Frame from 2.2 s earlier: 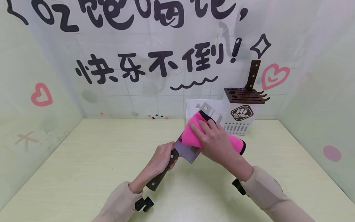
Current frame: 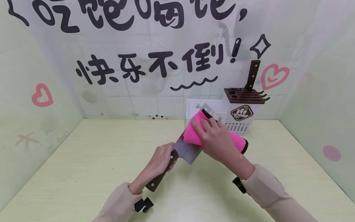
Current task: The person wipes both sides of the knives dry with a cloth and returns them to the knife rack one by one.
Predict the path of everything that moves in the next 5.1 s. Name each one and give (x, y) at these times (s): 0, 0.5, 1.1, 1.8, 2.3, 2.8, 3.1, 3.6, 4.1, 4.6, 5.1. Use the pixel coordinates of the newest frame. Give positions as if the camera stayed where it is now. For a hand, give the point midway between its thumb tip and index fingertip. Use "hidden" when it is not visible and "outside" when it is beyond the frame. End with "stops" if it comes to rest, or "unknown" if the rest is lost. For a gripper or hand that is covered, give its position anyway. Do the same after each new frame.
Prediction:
pink cloth with black trim: (211, 133) (206, 140) (206, 141) (210, 134) (215, 128) (219, 126) (221, 125) (220, 127) (216, 130) (219, 129) (220, 131)
right hand: (191, 132) (184, 138) (183, 139) (189, 134) (196, 127) (202, 124) (204, 123) (203, 124) (198, 128) (202, 128) (202, 129)

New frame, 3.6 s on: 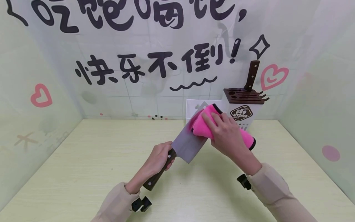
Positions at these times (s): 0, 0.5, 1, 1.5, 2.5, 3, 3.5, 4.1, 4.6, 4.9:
cleaver with dark wooden handle: (184, 145) (184, 145) (184, 144) (184, 144) (180, 140) (180, 139) (180, 140) (182, 143) stops
pink cloth with black trim: (219, 127) (215, 130) (219, 129) (219, 132) (210, 145) (208, 147) (212, 145) (218, 135) (223, 131) (225, 130)
right hand: (202, 124) (198, 129) (201, 128) (201, 129) (187, 145) (185, 148) (189, 145) (199, 137) (205, 132) (208, 129)

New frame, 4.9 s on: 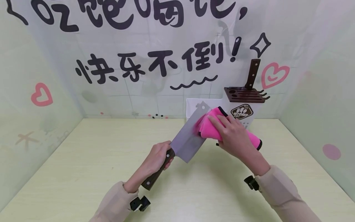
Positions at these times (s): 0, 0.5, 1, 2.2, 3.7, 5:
pink cloth with black trim: (225, 129) (226, 129) (224, 131) (208, 142) (213, 133) (221, 129)
right hand: (209, 128) (210, 126) (207, 129) (186, 142) (193, 134) (204, 126)

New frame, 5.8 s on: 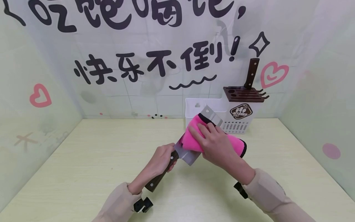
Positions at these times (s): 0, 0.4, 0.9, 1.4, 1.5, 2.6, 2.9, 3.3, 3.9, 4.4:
pink cloth with black trim: (211, 138) (208, 142) (207, 143) (208, 141) (208, 141) (214, 131) (215, 129) (218, 126) (219, 128) (216, 132)
right hand: (190, 137) (186, 141) (185, 142) (186, 141) (186, 140) (194, 130) (195, 129) (199, 125) (202, 127) (198, 131)

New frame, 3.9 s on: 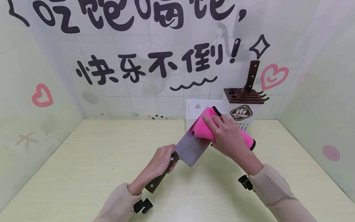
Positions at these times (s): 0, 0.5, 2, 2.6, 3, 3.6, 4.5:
pink cloth with black trim: (220, 129) (216, 132) (214, 137) (207, 142) (207, 144) (211, 142) (216, 132)
right hand: (203, 127) (198, 131) (194, 137) (185, 142) (183, 144) (189, 142) (197, 132)

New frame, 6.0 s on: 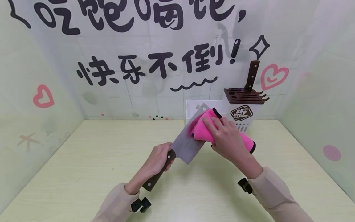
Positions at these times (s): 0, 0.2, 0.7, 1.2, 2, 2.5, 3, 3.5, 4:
pink cloth with black trim: (220, 131) (218, 133) (213, 138) (211, 145) (208, 148) (206, 147) (205, 147) (207, 144) (212, 137)
right hand: (203, 130) (200, 132) (193, 138) (190, 146) (185, 149) (182, 149) (181, 150) (184, 146) (190, 139)

